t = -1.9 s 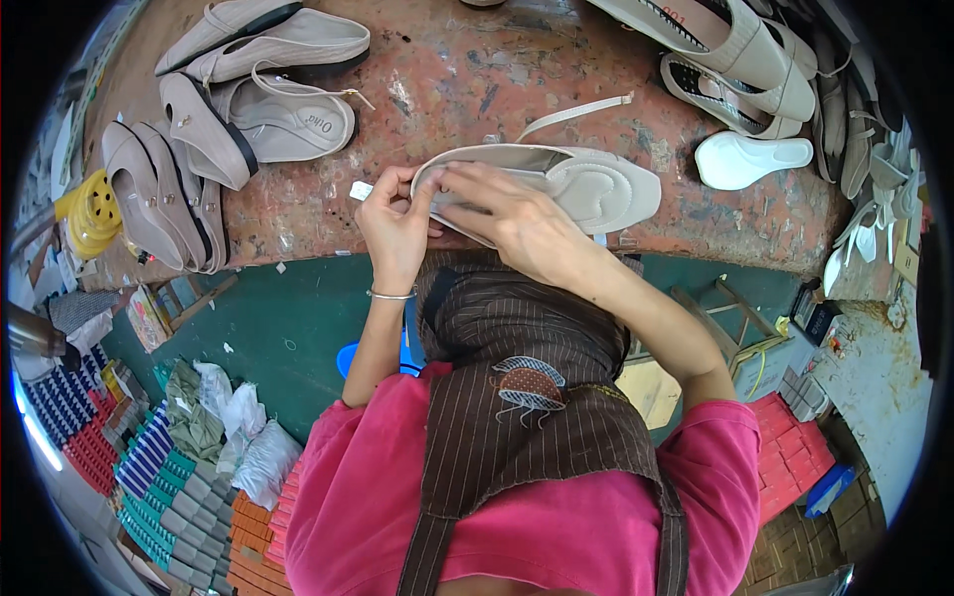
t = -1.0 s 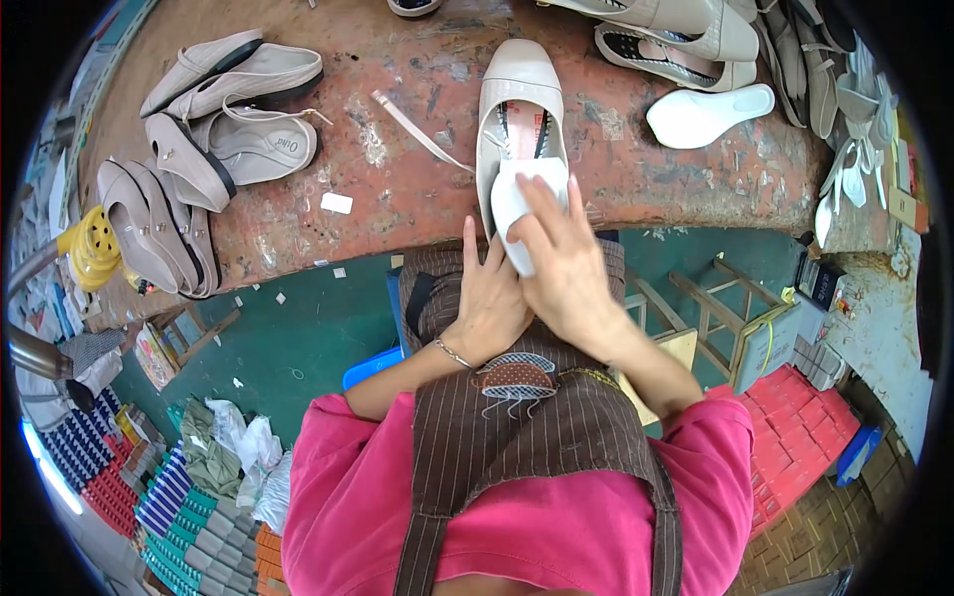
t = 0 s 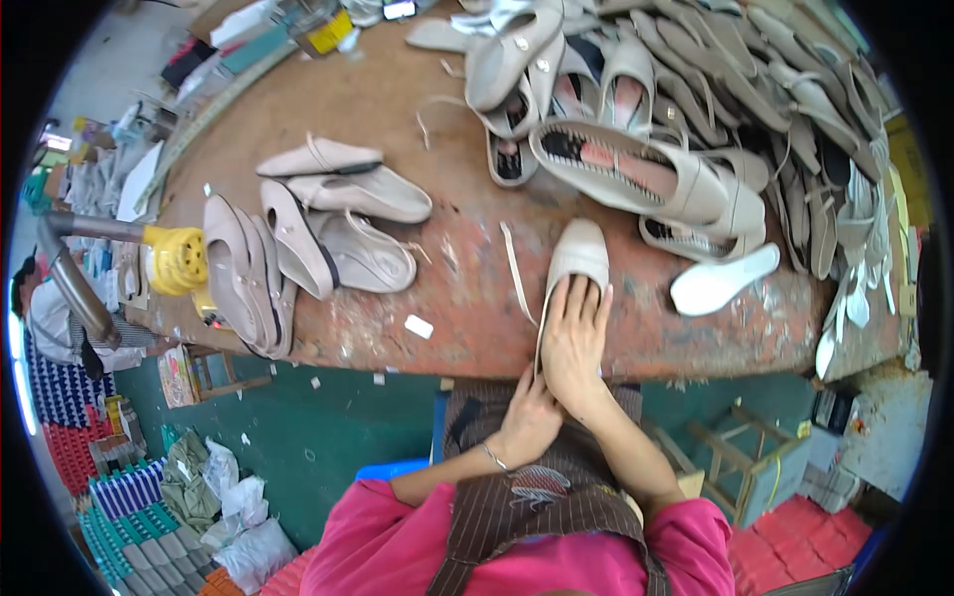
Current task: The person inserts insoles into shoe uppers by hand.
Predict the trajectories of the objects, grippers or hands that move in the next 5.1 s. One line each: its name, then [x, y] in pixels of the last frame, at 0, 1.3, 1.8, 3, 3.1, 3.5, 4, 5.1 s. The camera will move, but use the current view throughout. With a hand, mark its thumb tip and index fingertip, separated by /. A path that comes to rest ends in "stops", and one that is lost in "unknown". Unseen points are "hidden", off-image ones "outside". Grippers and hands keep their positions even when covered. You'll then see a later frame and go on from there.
beige strap shoe: [574, 291] [267, 201] stops
beige strap shoe: [626, 167] [598, 267] [542, 313] [552, 325] [551, 310] [575, 294] [578, 299] [548, 291]
beige insole with white underside: [723, 282] [727, 330] [618, 331] [555, 322] [554, 310] [570, 345] [579, 327] [565, 302]
left hand: [563, 408]/[567, 385] [556, 318]/[574, 309] [485, 347]/[454, 307] [473, 324]/[471, 327] [479, 330]/[476, 334] [568, 415]/[566, 389] [567, 409]/[574, 375] [566, 376]/[561, 354]
right hand: [561, 296]/[572, 267] [726, 334]/[750, 313] [602, 351]/[597, 322] [556, 359]/[535, 347] [567, 334]/[551, 317] [579, 364]/[578, 342] [566, 357]/[571, 309] [578, 324]/[573, 304]

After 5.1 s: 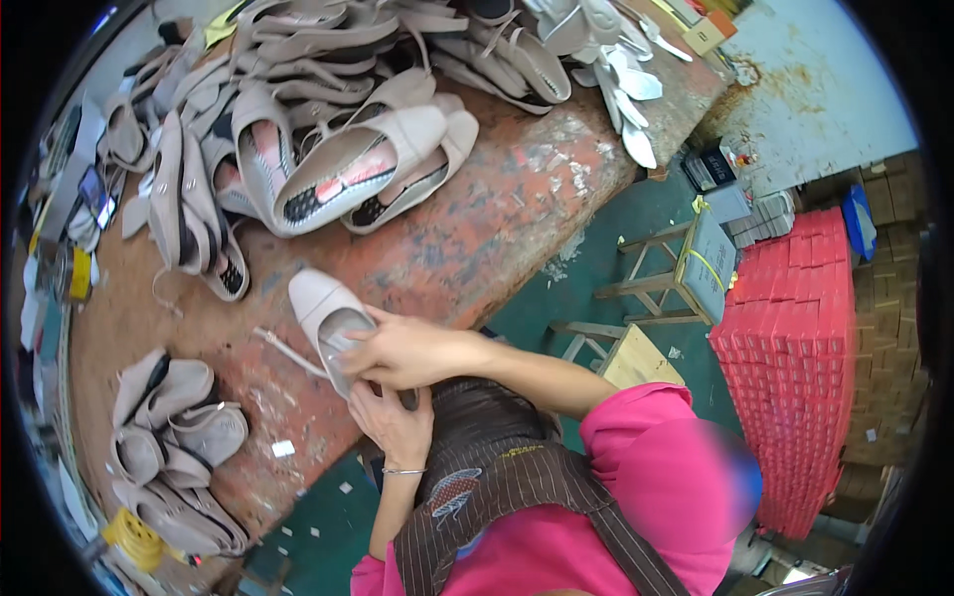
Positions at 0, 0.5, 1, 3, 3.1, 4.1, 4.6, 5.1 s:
beige strap shoe: [343, 335] [118, 469] [130, 346] stops
beige strap shoe: [358, 168] [358, 168] [360, 208] [362, 343] [361, 343] [365, 323] [345, 334] [207, 383]
beige insole with white underside: hidden [625, 110] [541, 225] [359, 351] [359, 349] [355, 332] hidden hidden
left hand: [415, 385]/[393, 374] [135, 459]/[112, 460] [336, 278]/[348, 260] [348, 417]/[352, 429] [362, 416]/[364, 431] [445, 413]/[433, 385] [435, 411]/[420, 389] [239, 455]/[231, 452]
right hand: [374, 346]/[359, 333] [633, 144]/[640, 139] [557, 238]/[545, 220] [365, 362]/[347, 351] [360, 335]/[347, 321] [378, 355]/[360, 319] [342, 350]/[339, 335] [590, 124]/[597, 109]

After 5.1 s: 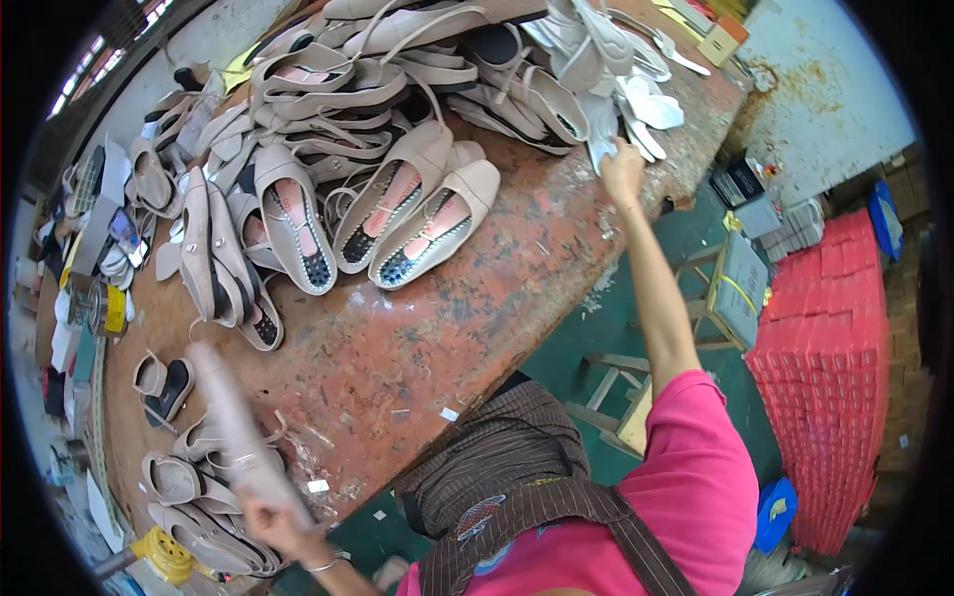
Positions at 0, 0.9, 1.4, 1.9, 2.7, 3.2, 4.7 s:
beige strap shoe: [246, 432] [166, 450] stops
beige strap shoe: [434, 225] [407, 387] [387, 448] [393, 432] [395, 420] [390, 384] [345, 391]
beige insole with white underside: [601, 131] [575, 189] [409, 414] [404, 425] [405, 412] [428, 427] hidden
left hand: [278, 499]/[271, 496] [389, 440]/[392, 429] [364, 472]/[328, 465] [365, 468]/[341, 459] [355, 458]/[358, 464] [484, 454]/[459, 428] [388, 458]/[371, 453]
right hand: [600, 157]/[605, 139] [607, 243]/[596, 242] [431, 436]/[395, 387] [388, 465]/[370, 456] [420, 429]/[392, 425] [447, 433]/[420, 418] [563, 192]/[573, 180]

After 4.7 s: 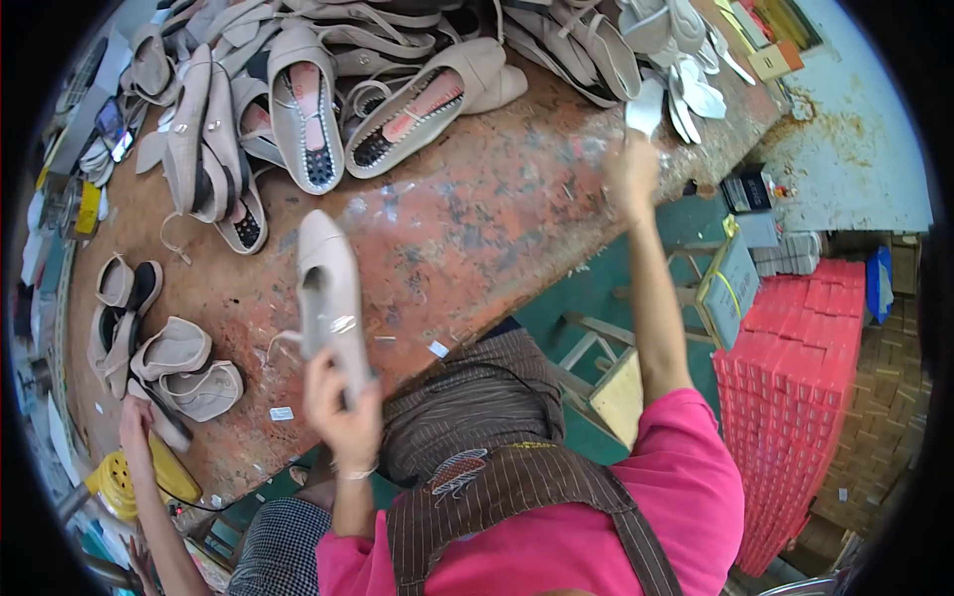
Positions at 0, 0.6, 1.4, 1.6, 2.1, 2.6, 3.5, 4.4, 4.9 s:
beige strap shoe: [331, 305] [129, 410] [129, 410] hidden hidden hidden hidden hidden hidden
beige strap shoe: [425, 109] [414, 107] [398, 325] [389, 333] [398, 332] [394, 307] [405, 288] [379, 291] [134, 345]
beige insole with white underside: [644, 112] [635, 186] [403, 321] [395, 329] [402, 327] [393, 317] hidden [381, 298] hidden
left hand: [366, 388]/[348, 380] [398, 181]/[390, 144] [346, 382]/[308, 365] [339, 376]/[312, 363] [322, 358]/[323, 360] [365, 372]/[364, 384] [456, 385]/[449, 357] [432, 355]/[415, 344] [154, 330]/[135, 330]
right hand: [602, 144]/[613, 136] [666, 202]/[645, 155] [392, 357]/[365, 345] [372, 371]/[353, 366] [373, 381]/[347, 379] [393, 274]/[380, 247] [402, 300]/[396, 268] [425, 299]/[402, 283] outside

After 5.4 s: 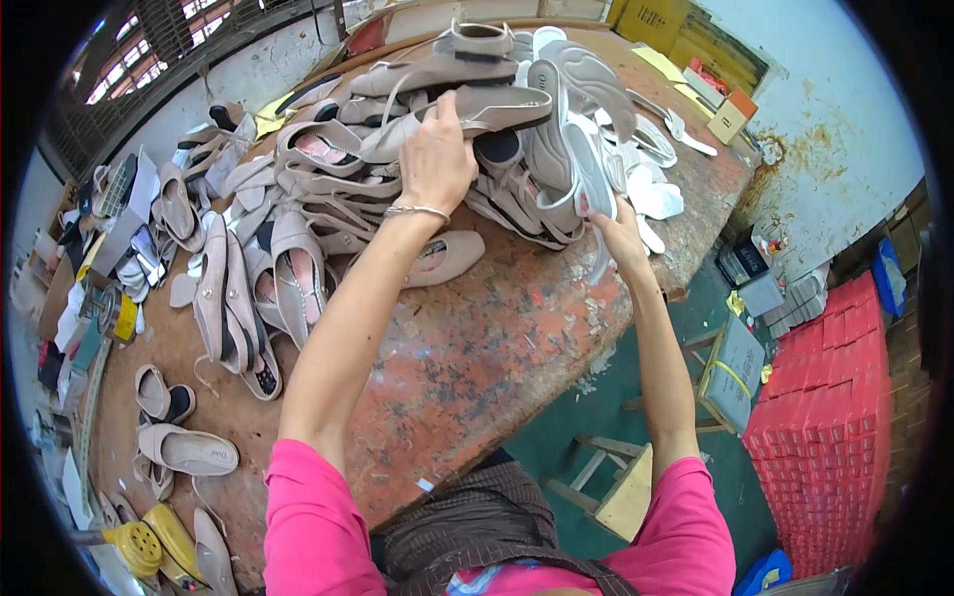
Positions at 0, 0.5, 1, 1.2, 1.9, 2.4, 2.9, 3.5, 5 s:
beige strap shoe: [459, 119] [370, 450] [363, 459] [363, 458] [370, 464] [366, 456] [371, 437] [375, 435] [252, 552]
beige insole with white underside: [593, 186] [498, 310] [443, 406] [414, 435] [394, 455] [383, 446] [403, 474] hidden hidden
beige insole with white underside: hidden [440, 335] [440, 335] [440, 335] [440, 335] [440, 335] [440, 335] [440, 335] [432, 355]
left hand: [464, 146]/[456, 106] [333, 470]/[341, 459] [312, 486]/[306, 469] [311, 500]/[290, 490] [318, 496]/[306, 492] [308, 490]/[311, 492] [436, 516]/[415, 499] [438, 513]/[419, 487] [349, 331]/[327, 318]
right hand: [592, 207]/[588, 190] [512, 320]/[496, 280] [411, 435]/[390, 401] [385, 474]/[359, 458] [351, 496]/[334, 489] [365, 484]/[358, 476] [392, 496]/[376, 478] [372, 448]/[360, 422] [436, 368]/[435, 349]

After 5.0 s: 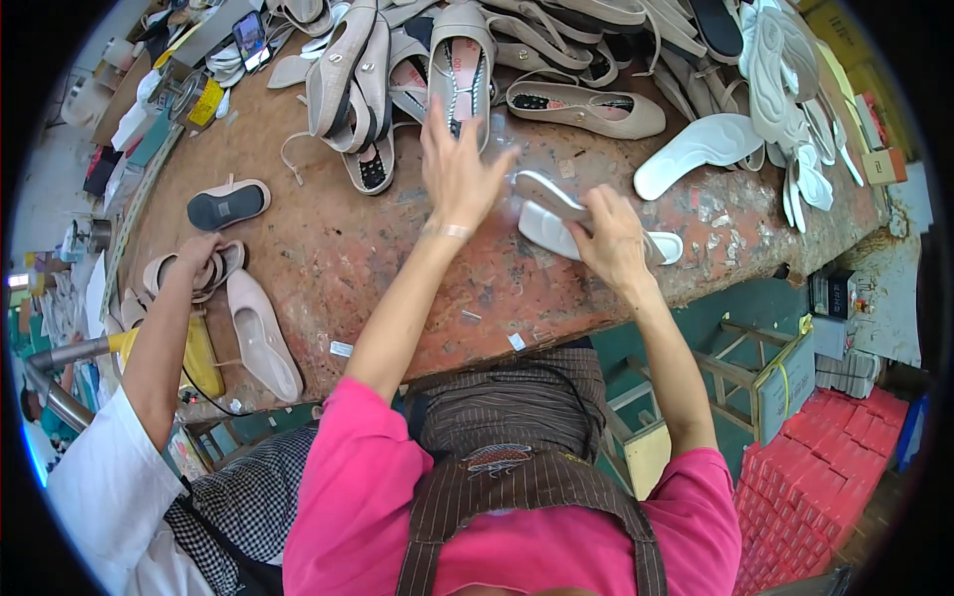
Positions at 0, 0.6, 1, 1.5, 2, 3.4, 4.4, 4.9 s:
beige strap shoe: [461, 72] [437, 310] [445, 314] [441, 315] [449, 302] [471, 271] [242, 290] [242, 290]
beige insole with white underside: [574, 209] [504, 231] [441, 313] [427, 314] [429, 324] hidden [241, 291] hidden
beige insole with white underside: [589, 238] [589, 238] [589, 238] [589, 238] [589, 238] [589, 238] [648, 252] [613, 310]
beige strap shoe: [340, 67] [340, 67] [340, 67] [340, 67] [340, 67] hidden [404, 83] [474, 312]
left hand: [495, 148]/[472, 126] [393, 359]/[378, 339] [387, 350]/[362, 332] [363, 331]/[365, 332] [433, 349]/[423, 363] [492, 373]/[488, 343] [366, 156]/[367, 147] [403, 345]/[376, 317]
right hand: [575, 224]/[587, 203] [542, 264]/[528, 223] [417, 347]/[399, 339] [418, 360]/[386, 348] [463, 236]/[454, 205] [459, 284]/[460, 253] [681, 277]/[668, 230] [648, 275]/[621, 242]

